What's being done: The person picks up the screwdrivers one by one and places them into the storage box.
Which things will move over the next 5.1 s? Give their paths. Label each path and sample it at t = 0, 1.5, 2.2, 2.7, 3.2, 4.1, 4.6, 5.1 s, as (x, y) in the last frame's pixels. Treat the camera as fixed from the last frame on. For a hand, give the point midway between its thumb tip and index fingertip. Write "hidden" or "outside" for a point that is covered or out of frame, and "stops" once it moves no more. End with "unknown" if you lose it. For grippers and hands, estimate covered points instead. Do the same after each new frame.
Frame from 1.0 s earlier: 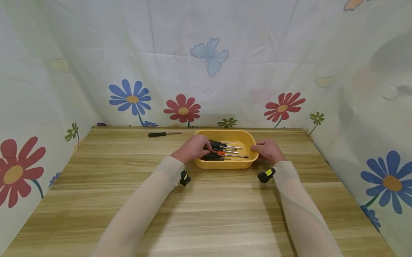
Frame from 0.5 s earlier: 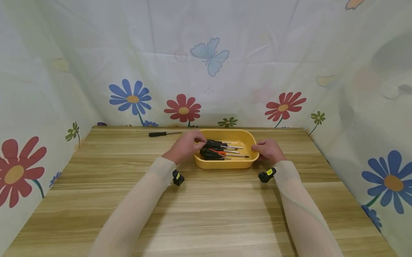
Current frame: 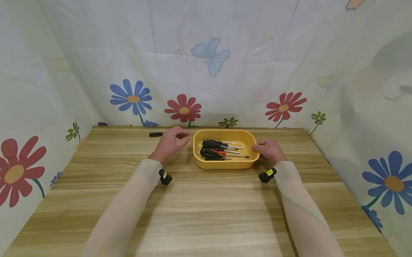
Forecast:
black-handled screwdriver: (159, 134) (164, 133) (165, 134) (163, 133) (162, 132) (164, 132) (172, 128) (184, 130)
left hand: (187, 136) (154, 131) (156, 133) (154, 132) (153, 133) (156, 133) (163, 130) (173, 130)

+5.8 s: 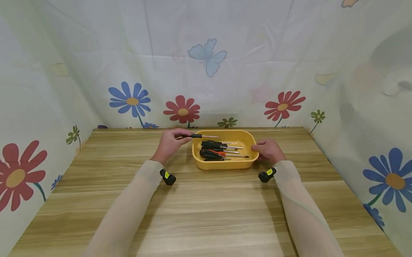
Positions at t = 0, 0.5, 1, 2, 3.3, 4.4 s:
black-handled screwdriver: (199, 136) (206, 142) (212, 145) (215, 152) hidden hidden
left hand: (189, 136) (197, 140) (203, 143) (204, 148) (189, 138) (168, 137)

